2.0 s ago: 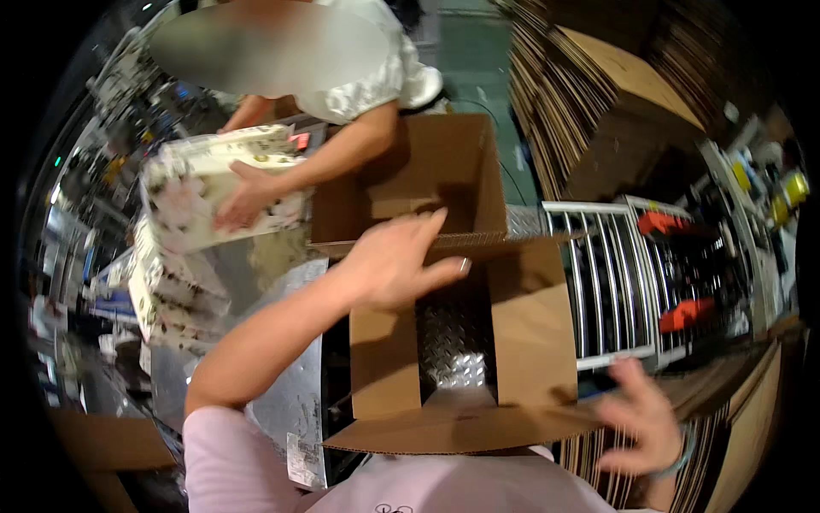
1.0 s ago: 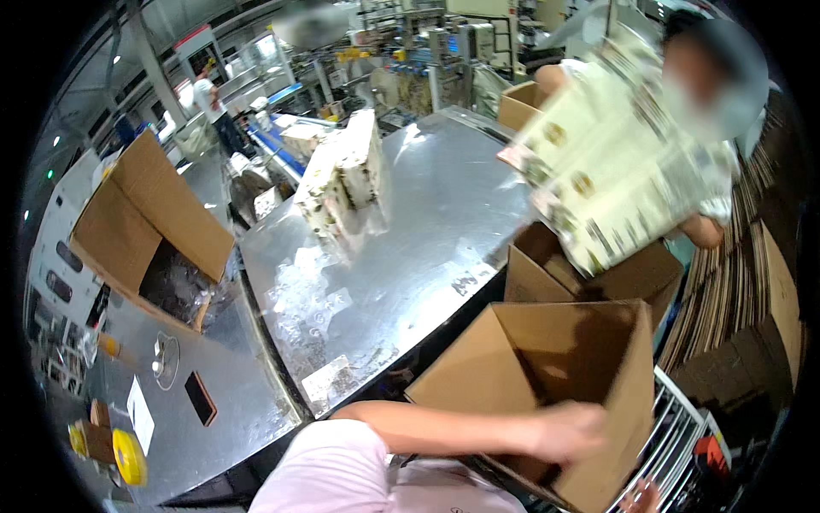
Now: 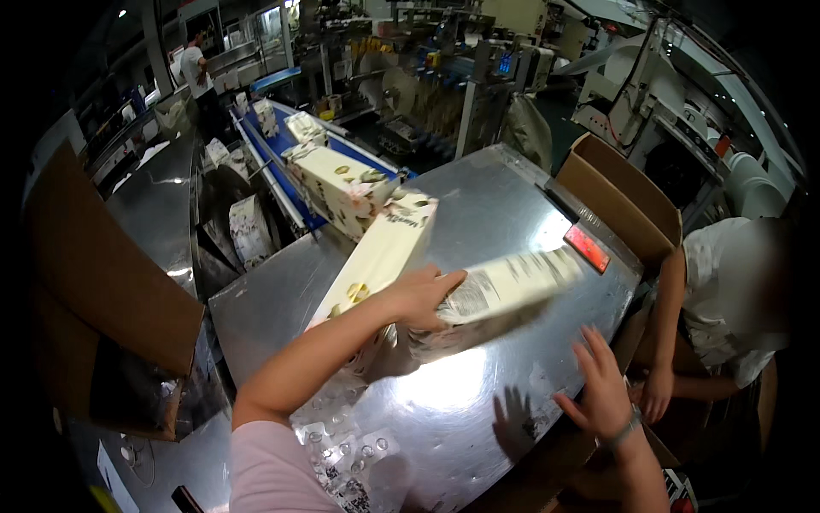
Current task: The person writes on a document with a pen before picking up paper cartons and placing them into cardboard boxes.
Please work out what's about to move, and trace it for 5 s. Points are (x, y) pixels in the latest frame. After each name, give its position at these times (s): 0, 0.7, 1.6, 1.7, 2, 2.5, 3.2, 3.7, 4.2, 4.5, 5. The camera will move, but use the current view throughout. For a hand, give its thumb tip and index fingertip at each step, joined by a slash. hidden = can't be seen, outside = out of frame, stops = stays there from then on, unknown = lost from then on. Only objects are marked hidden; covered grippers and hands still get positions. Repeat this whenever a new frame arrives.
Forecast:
brown cardboard box: hidden outside outside outside outside outside (566, 510) (575, 502) (567, 501) (567, 495) (578, 503)
floral tissue pack: (493, 298) (537, 353) (613, 357) (723, 392) outside outside outside outside outside outside outside
floral tissue pack: (378, 263) (378, 263) (552, 321) (647, 322) (655, 470) outside (575, 511) (537, 489) stops
floral tissue pack: (340, 186) (400, 251) (450, 304) (504, 233) (665, 364) (589, 446) (561, 468) stops
floral tissue pack: hidden hidden hidden hidden (402, 185) (402, 185) (402, 185) (402, 185) (402, 185) (402, 185) (464, 223)
left hand: (449, 312)/(456, 255) (419, 258)/(414, 233) (433, 326)/(456, 300) (438, 404)/(479, 320) (632, 481)/(649, 420) (637, 480)/(626, 456) outside/(607, 512) outside outside outside (477, 307)/(464, 255)
right hand: (567, 399)/(584, 345) (547, 341)/(554, 326) (606, 421)/(605, 371) (639, 502)/(671, 442) outside unknown

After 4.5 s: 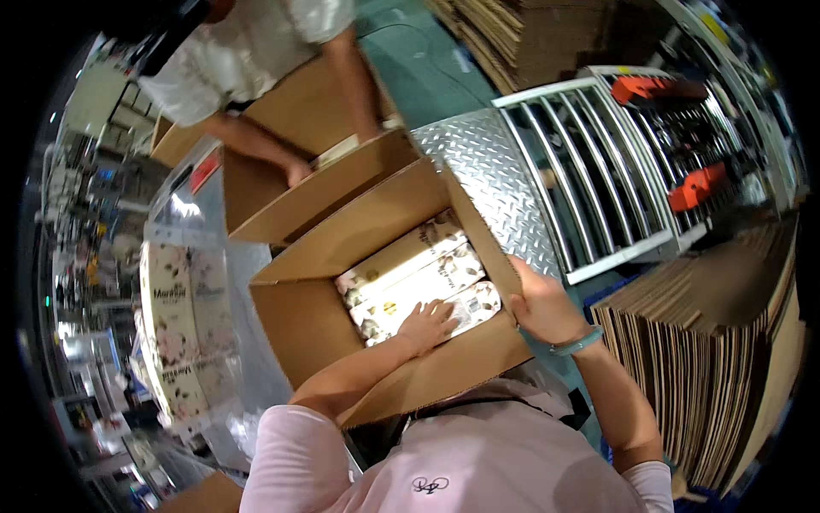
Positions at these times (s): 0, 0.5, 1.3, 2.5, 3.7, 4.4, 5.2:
brown cardboard box: (391, 298) (371, 312) stops
floral tissue pack: (442, 321) (341, 395) hidden hidden hidden hidden hidden
floral tissue pack: (169, 298) (196, 261) (228, 226) (490, 201) (415, 347) stops
floral tissue pack: (177, 385) (177, 385) (183, 314) (299, 227) (401, 305) stops
floral tissue pack: hidden (126, 388) (144, 364) (162, 291) (374, 269) (377, 262) (377, 262)
clear plastic adhesive hook: hidden hidden hidden hidden hidden (248, 425) (314, 315)
left hand: (445, 337)/(453, 321) (174, 345)/(154, 339) (175, 349)/(172, 347) (185, 374)/(184, 317) (320, 335)/(304, 309) (259, 417)/(253, 415) (315, 330)/(311, 300)
right hand: (516, 299)/(510, 261) (308, 282)/(282, 247) (170, 312)/(166, 278) (389, 435)/(371, 363) (469, 293)/(447, 258) (409, 319)/(389, 289) (358, 288)/(357, 282)

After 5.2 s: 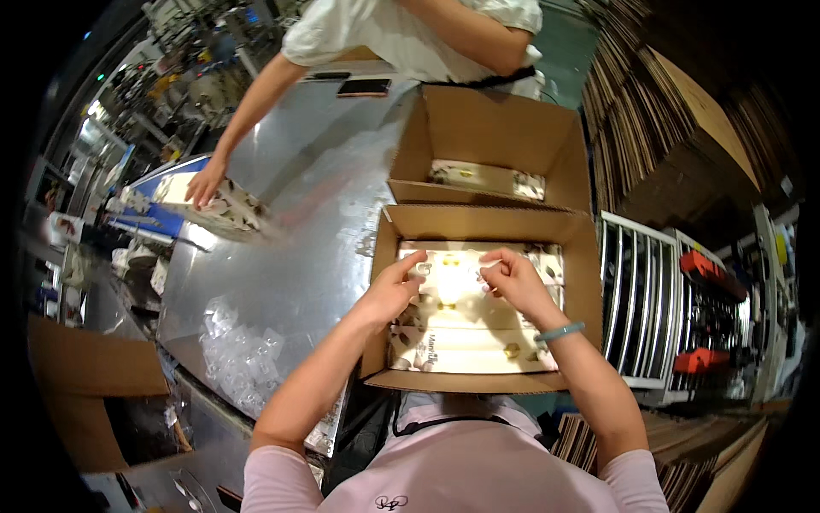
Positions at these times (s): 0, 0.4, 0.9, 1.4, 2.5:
brown cardboard box: (480, 301) (480, 301) (480, 301) (482, 297) (560, 313)
clear plastic adhesive hook: (422, 269) (457, 284) (459, 288) hidden hidden
clear plastic adhesive hook: (484, 276) (493, 288) (513, 290) hidden hidden
left hand: (418, 282)/(424, 256) (444, 287)/(440, 284) (455, 287)/(444, 302) (404, 299)/(375, 267) (450, 311)/(440, 310)
right hand: (484, 272)/(481, 267) (505, 286)/(503, 289) (517, 294)/(525, 305) (563, 400)/(577, 332) (612, 272)/(605, 283)

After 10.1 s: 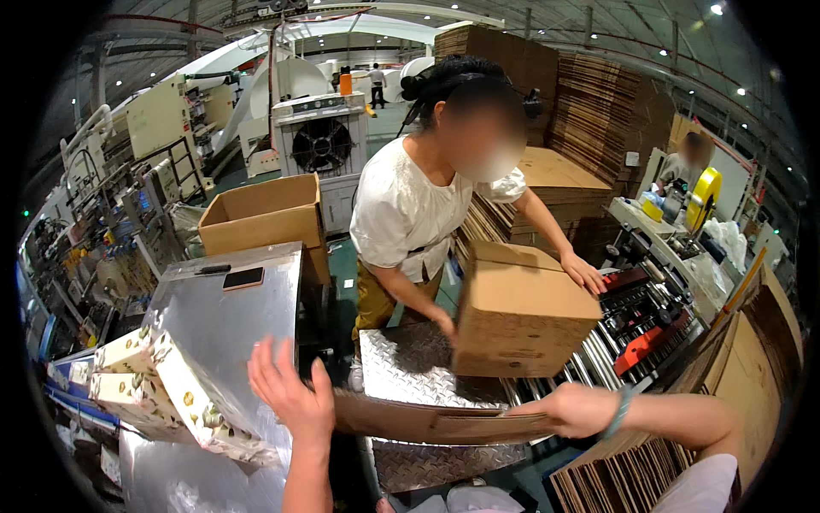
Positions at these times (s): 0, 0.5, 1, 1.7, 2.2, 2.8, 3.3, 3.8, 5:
brown cardboard box: (436, 421) (459, 435) (398, 439) (399, 445) (469, 400) (390, 410) (419, 409) (443, 420) (416, 438)
floral tissue pack: (205, 404) (205, 404) (205, 404) (205, 404) (205, 404) (204, 387) (329, 320) (457, 421) (427, 475)
left hand: (315, 364)/(280, 341) (301, 436)/(288, 412) (400, 488)/(368, 452) (385, 429)/(380, 418) (388, 446)/(387, 445) (218, 369)/(179, 349) (266, 397)/(261, 351) (466, 432)/(505, 409) (429, 481)/(446, 472)
right hand: (549, 427)/(511, 410) (541, 404)/(527, 399) (478, 451)/(463, 405) (430, 463)/(421, 413) (559, 342)/(546, 339) (482, 384)/(477, 360) (505, 364)/(499, 328) (508, 373)/(507, 344) (481, 384)/(479, 365)

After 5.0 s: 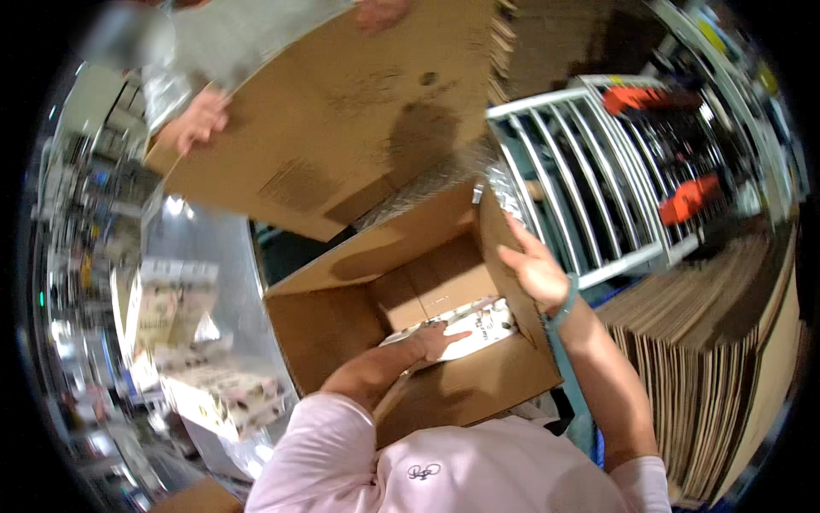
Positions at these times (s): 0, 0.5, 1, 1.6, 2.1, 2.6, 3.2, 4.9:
brown cardboard box: (416, 314) (347, 330) stops
floral tissue pack: (448, 333) (382, 365) stops
floral tissue pack: (218, 398) (192, 405) (183, 334) (158, 357) outside (378, 347) (385, 306) (369, 317)
floral tissue pack: (136, 363) (136, 363) (155, 350) (158, 372) (186, 360) (349, 290) (326, 292) (326, 292)
left hand: (448, 346)/(468, 333) (221, 378)/(211, 376) (152, 331)/(150, 334) (196, 377)/(195, 354) (273, 464)/(160, 366) (389, 288)/(388, 241) (405, 328)/(409, 314) (201, 334)/(199, 329)
right hand: (500, 248)/(501, 212) (336, 249)/(315, 211) (213, 335)/(209, 277) (209, 367)/(186, 307) (384, 407)/(363, 361) (390, 357)/(419, 358) (440, 286)/(440, 266) (337, 263)/(340, 266)

